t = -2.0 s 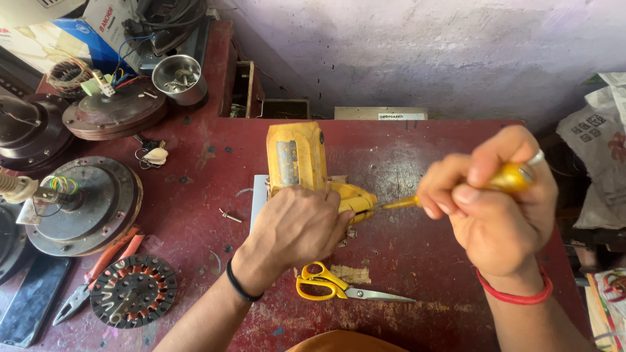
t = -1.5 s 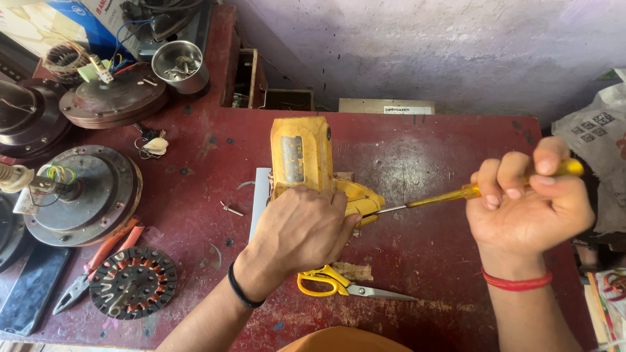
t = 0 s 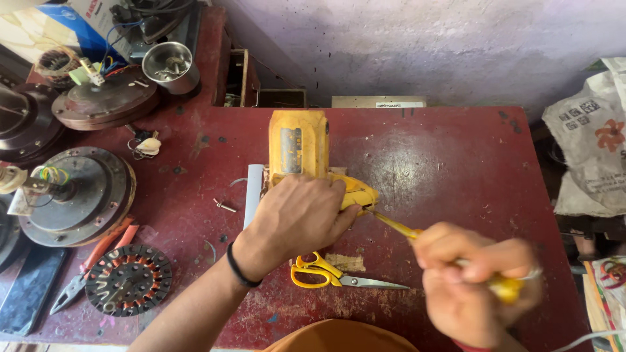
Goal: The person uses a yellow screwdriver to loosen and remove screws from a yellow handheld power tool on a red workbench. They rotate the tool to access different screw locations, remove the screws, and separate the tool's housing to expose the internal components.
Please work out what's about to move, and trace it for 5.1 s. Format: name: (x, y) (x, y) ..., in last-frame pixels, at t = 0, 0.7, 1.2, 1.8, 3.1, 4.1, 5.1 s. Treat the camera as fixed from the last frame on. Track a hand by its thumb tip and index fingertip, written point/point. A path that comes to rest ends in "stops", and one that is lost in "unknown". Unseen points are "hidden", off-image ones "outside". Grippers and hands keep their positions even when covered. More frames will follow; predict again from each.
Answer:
yellow handheld power cutter: (308, 173) (300, 176) (298, 174) (298, 175) (303, 166) (299, 167) (294, 172)
yellow screwdriver: (435, 248) (470, 207) (459, 205) (449, 211) (412, 248) (467, 183) (441, 162)
left hand: (359, 206)/(326, 206) (351, 217)/(324, 214) (348, 214)/(323, 213) (349, 215)/(321, 214) (354, 205)/(317, 210) (350, 196)/(316, 202) (349, 204)/(312, 213)
right hand: (461, 271)/(483, 266) (519, 211)/(532, 206) (501, 214)/(517, 209) (483, 216)/(495, 202) (422, 260)/(445, 260) (517, 171)/(529, 175) (479, 142)/(487, 142)

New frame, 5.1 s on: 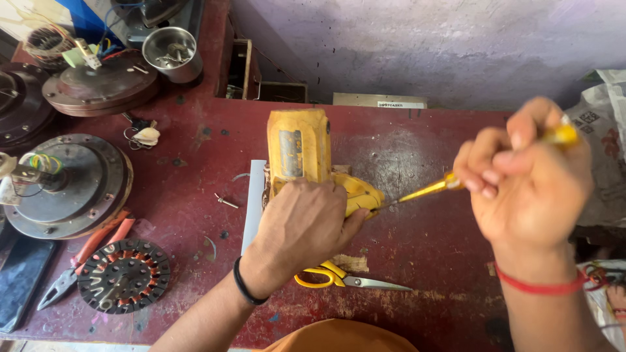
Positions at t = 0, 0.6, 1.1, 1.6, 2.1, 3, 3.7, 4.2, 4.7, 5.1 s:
yellow handheld power cutter: (309, 176) (312, 178) (313, 178) (312, 178) (314, 179) (324, 195) (335, 178) (335, 163) stops
yellow screwdriver: (469, 174) (483, 206) (487, 243) (472, 272) (461, 285) (428, 235) (434, 227) (444, 251) stops
yellow-handled scissors: (347, 280) (347, 280) (347, 280) (347, 280) (347, 280) (347, 280) (347, 280) (347, 280) (397, 274) (397, 238)
left hand: (366, 211)/(327, 218) (369, 218)/(329, 221) (369, 216)/(328, 221) (369, 216)/(328, 220) (371, 218)/(329, 221) (337, 244)/(339, 225) (337, 234)/(354, 210) (348, 232)/(344, 206) (357, 226)/(349, 208) (359, 221)/(350, 209)
right hand: (512, 155)/(522, 156) (527, 197)/(543, 201) (531, 254)/(559, 245) (514, 293)/(548, 288) (489, 307)/(534, 310) (380, 247)/(381, 223) (420, 216)/(421, 214) (383, 275)/(385, 248) (406, 305)/(401, 305) (407, 268)/(401, 255)

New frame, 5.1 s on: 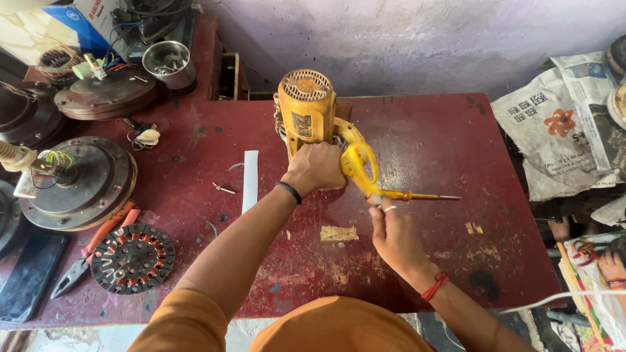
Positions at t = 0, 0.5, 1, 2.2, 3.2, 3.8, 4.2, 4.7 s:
yellow screwdriver: (412, 196) (412, 196) (412, 196) (397, 106) (372, 109) (418, 173) (416, 177) (411, 185)
yellow-handled scissors: (375, 195) (456, 229) (364, 240) (354, 236) stops
left hand: (338, 178)/(330, 170) (333, 175)/(328, 172) (332, 168)/(336, 142) (353, 165)/(341, 160) (354, 169)/(341, 163) (224, 176)/(220, 165) (221, 183)/(225, 178) (323, 184)/(318, 177)
right hand: (379, 206)/(374, 198) (411, 209)/(400, 207) (373, 246)/(372, 238) (396, 112)/(435, 78) (378, 102)/(391, 79) (409, 177)/(400, 164) (376, 175)/(372, 163) (330, 196)/(322, 181)

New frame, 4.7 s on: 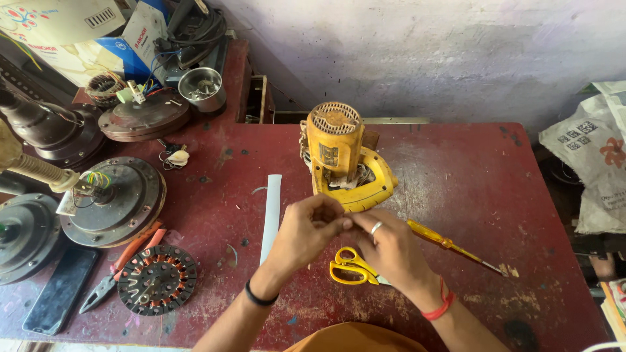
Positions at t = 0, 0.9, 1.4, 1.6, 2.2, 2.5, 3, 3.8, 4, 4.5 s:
yellow handheld power cutter: (342, 160) (335, 184) (334, 185) (333, 185) (335, 188) (341, 189) (341, 168) stops
left hand: (349, 222)/(343, 213) (314, 197)/(322, 171) (324, 207)/(330, 186) (324, 205)/(332, 186) (324, 190)/(333, 173) (325, 159)/(335, 151) (354, 106)/(361, 115) (354, 106)/(363, 117) stops
right hand: (355, 234)/(347, 218) (344, 223)/(343, 219) (346, 231)/(348, 236) (360, 226)/(354, 229) (372, 178)/(373, 171) (374, 169)/(373, 160) (379, 155)/(378, 149) stops

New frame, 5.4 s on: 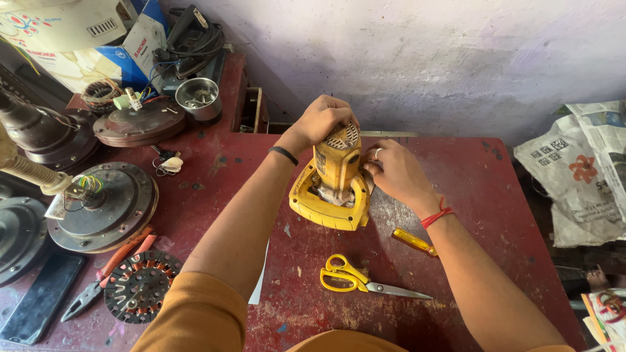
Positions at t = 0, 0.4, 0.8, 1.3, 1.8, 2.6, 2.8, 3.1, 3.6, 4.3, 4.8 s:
yellow handheld power cutter: (334, 178) (333, 178) (334, 177) (334, 178) (335, 178) (335, 177) (333, 177) (332, 176) (333, 172) (322, 167) (322, 168)
yellow screwdriver: (428, 249) (428, 249) (428, 249) (428, 249) (428, 249) (428, 249) (428, 249) (431, 248) (417, 210) (364, 135) (364, 130)
left hand: (348, 117)/(355, 128) (348, 117)/(355, 129) (349, 115)/(357, 127) (349, 116)/(354, 128) (350, 117)/(357, 128) (349, 115)/(356, 127) (342, 108)/(351, 113) (299, 170)/(284, 155) (314, 183)/(302, 168) (305, 163)/(291, 162) (304, 162)/(291, 162)
right hand: (368, 166)/(366, 163) (368, 169)/(372, 163) (366, 169)/(369, 164) (366, 169)/(370, 161) (367, 169)/(364, 164) (366, 169)/(369, 163) (371, 170)/(380, 164) (413, 254)/(416, 236) (423, 198)/(416, 173) (374, 122)/(377, 89) (368, 115)/(375, 82)

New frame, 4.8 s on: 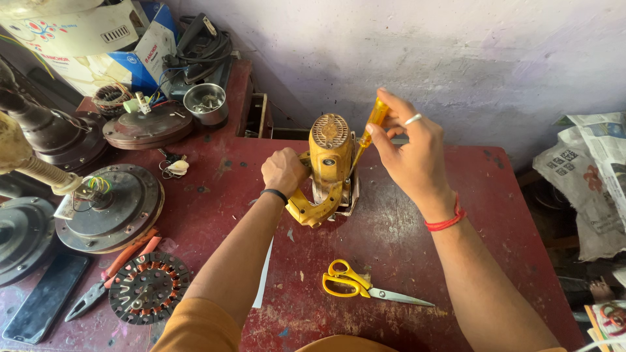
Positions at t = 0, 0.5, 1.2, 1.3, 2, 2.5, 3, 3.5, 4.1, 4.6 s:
left hand: (307, 168)/(294, 168) (305, 145)/(303, 117) (375, 153)/(353, 146) (377, 151)/(361, 133) (374, 148)/(371, 137) (374, 145)/(371, 127) (377, 148)/(362, 142) (373, 143)/(359, 131) (368, 143)/(364, 131) (375, 147)/(359, 130)
right hand: (370, 124)/(378, 91) (360, 119)/(361, 104) (358, 117)/(363, 103) (359, 117)/(358, 105) (362, 118)/(360, 102) (367, 114)/(363, 103) (363, 115)/(366, 104) (355, 120)/(360, 107) (362, 114)/(357, 93) (363, 111)/(355, 100)

